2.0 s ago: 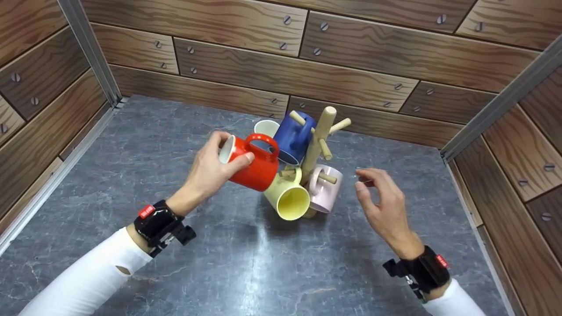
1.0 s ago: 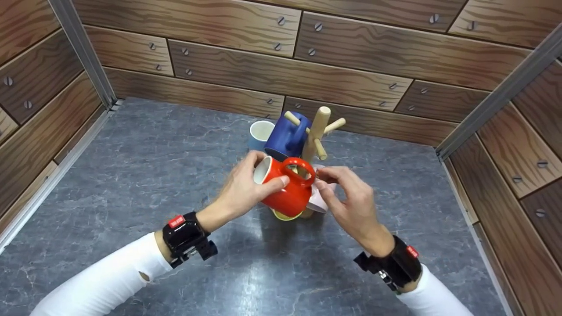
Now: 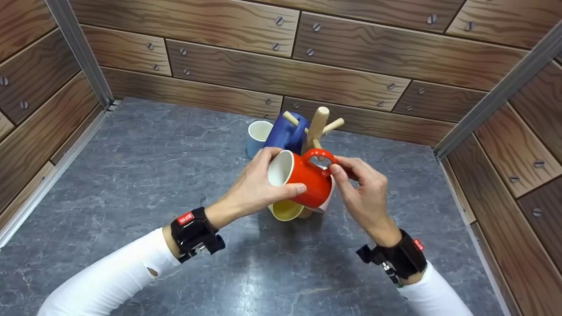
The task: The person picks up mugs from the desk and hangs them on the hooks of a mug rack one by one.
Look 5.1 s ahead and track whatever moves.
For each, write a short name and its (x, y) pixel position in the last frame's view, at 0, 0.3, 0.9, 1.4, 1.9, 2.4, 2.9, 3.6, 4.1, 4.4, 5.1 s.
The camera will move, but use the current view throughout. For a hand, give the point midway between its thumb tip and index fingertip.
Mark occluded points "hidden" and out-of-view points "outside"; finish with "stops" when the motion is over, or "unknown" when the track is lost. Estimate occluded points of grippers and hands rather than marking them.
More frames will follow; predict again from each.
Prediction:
red mug: (304, 179) (305, 176) (306, 172) (305, 170) (306, 171) (307, 172) (306, 172) (315, 174) stops
wooden mug rack: (313, 140) (313, 140) (313, 140) (313, 140) (313, 140) (313, 140) (313, 140) (313, 140) (320, 121) (321, 122) (317, 132)
left hand: (302, 174) (303, 173) (305, 167) (303, 170) (304, 168) (303, 166) (303, 158) (336, 166) (335, 163) (333, 163) (321, 161)
right hand: (338, 167) (340, 163) (338, 158) (336, 155) (336, 153) (337, 153) (343, 151) (355, 124) (345, 125) (345, 126) (350, 134)

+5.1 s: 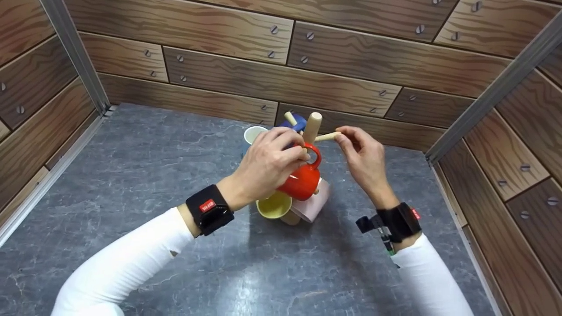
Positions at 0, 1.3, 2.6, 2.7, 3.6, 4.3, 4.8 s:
wooden mug rack: (310, 136) (305, 151) (306, 155) stops
left hand: (315, 164) (292, 145) (268, 127) (264, 128) (275, 134) (280, 136) (280, 137)
right hand: (343, 138) (340, 156) (359, 159) (366, 160) (381, 173) (383, 176) (384, 177)

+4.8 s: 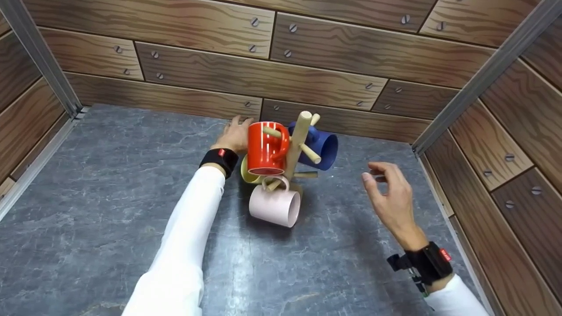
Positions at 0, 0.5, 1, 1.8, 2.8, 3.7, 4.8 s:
light blue mug: hidden hidden (228, 135) (211, 128) (210, 139) (254, 183) (289, 192)
left hand: (266, 135) (259, 135) (245, 122) (220, 110) (212, 113) (258, 150) (290, 169)
right hand: (373, 174) (377, 174) (375, 172) (374, 171) (377, 168) (332, 173) (328, 176)

